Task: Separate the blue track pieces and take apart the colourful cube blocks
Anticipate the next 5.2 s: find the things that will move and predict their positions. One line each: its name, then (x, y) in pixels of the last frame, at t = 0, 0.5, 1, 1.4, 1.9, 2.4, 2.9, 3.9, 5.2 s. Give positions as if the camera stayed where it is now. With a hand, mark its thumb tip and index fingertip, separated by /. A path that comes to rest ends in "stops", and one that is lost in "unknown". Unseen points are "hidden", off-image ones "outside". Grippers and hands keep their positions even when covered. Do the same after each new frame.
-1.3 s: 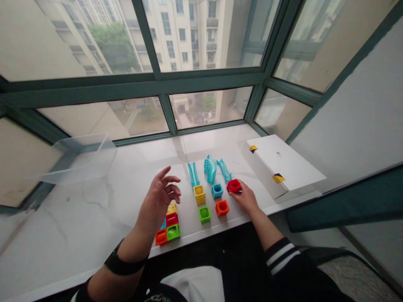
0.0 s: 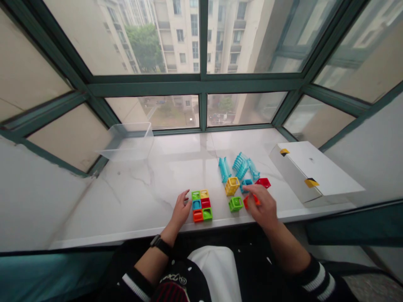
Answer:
green cube block: (196, 195) (196, 195) (196, 196) (195, 196) (190, 190) (176, 193) (194, 195) (203, 197) (253, 199)
left hand: (191, 199)/(189, 190) (194, 196)/(193, 189) (196, 197)/(195, 189) (196, 198)/(195, 192) (191, 192)/(187, 192) (175, 194)/(171, 187) (196, 199)/(190, 190) (206, 203)/(202, 192) (234, 214)/(231, 197)
right hand: (250, 195)/(242, 188) (206, 214)/(201, 197) (206, 215)/(204, 196) (207, 216)/(200, 198) (206, 216)/(199, 200) (206, 210)/(197, 199) (200, 201)/(197, 192) (208, 204)/(206, 190) (253, 205)/(252, 191)

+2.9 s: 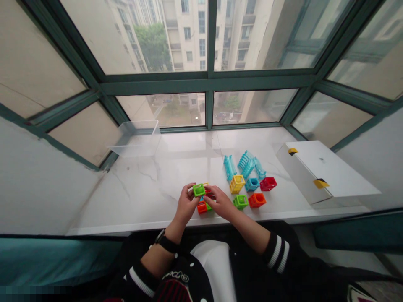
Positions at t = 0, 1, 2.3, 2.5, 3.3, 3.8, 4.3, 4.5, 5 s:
green cube block: (199, 190) (209, 193) (259, 197) (261, 196) (247, 196) stops
left hand: (201, 195)/(196, 186) (211, 199)/(207, 188) (238, 212)/(235, 195) (239, 211)/(236, 195) (237, 209)/(236, 199) stops
right hand: (204, 197)/(202, 188) (213, 200)/(211, 187) (258, 203)/(258, 189) (261, 203)/(260, 189) (249, 203)/(245, 189) stops

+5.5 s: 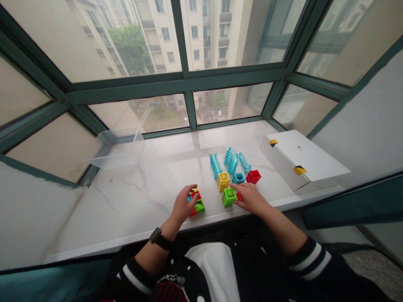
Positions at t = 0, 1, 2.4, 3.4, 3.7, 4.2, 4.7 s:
blue cube block: (190, 199) (187, 201) (183, 198) (207, 193) (208, 191) (237, 185) (246, 175)
left hand: (197, 194)/(198, 186) (187, 204)/(187, 198) (185, 204)/(181, 191) (204, 204)/(201, 190) (205, 202)/(201, 190) (203, 204)/(202, 192) (199, 208)/(199, 197)
right hand: (235, 201)/(230, 185) (199, 222)/(191, 209) (191, 206)/(188, 187) (209, 199)/(208, 180) (208, 203)/(208, 181) (234, 194)/(234, 176) (244, 180)/(246, 167)

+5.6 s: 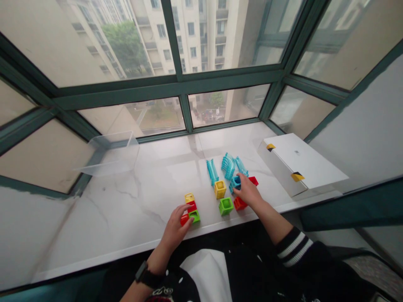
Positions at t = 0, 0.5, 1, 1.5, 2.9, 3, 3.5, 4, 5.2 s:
orange cube block: (184, 220) (184, 220) (184, 220) (184, 220) (185, 221) (186, 221) (182, 222) (181, 228) (195, 211)
left hand: (191, 217)/(192, 207) (190, 217)/(191, 208) (189, 217)/(190, 208) (188, 218)/(188, 208) (190, 224)/(188, 208) (189, 225)/(189, 209) (185, 226)/(189, 210) (181, 229)/(188, 209) (190, 221)/(189, 200)
right hand: (235, 188)/(236, 175) (235, 188)/(236, 175) (235, 188)/(236, 173) (235, 187)/(236, 173) (241, 185)/(242, 170) (239, 185)/(237, 172) (207, 212)/(197, 206) (202, 222)/(192, 220) (202, 219)/(197, 200)

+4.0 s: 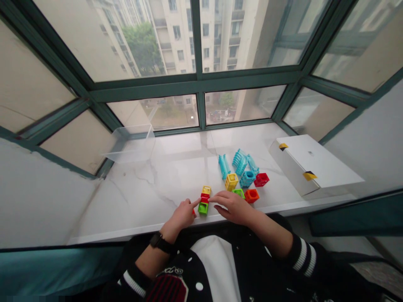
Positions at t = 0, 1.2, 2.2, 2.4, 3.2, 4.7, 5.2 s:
orange cube block: (193, 213) (212, 194) (214, 192) (211, 194) (247, 194) (254, 191) (254, 191)
left hand: (192, 214)/(200, 198) (207, 201)/(205, 185) (209, 198)/(209, 192) (204, 195)/(206, 193) (238, 196)/(238, 186) (266, 224)/(259, 207) (266, 224)/(259, 207)
right hand: (217, 206)/(208, 202) (217, 202)/(214, 185) (217, 198)/(214, 187) (216, 204)/(214, 183) (246, 200)/(246, 183) (257, 197)/(253, 184) (256, 198)/(252, 186)

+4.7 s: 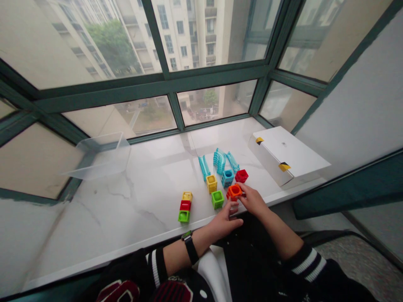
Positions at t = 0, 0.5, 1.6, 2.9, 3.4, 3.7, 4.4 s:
left hand: (247, 225)/(240, 207) (247, 225)/(240, 207) (210, 213)/(211, 215) (187, 219)/(181, 205) (188, 219)/(182, 206) (185, 219)/(182, 208) (174, 224)/(173, 211)
right hand: (239, 196)/(233, 184) (238, 197)/(233, 186) (240, 197)/(234, 185) (227, 177)/(226, 171) (228, 177)/(227, 170) (226, 173)/(223, 165) (189, 221)/(182, 212)

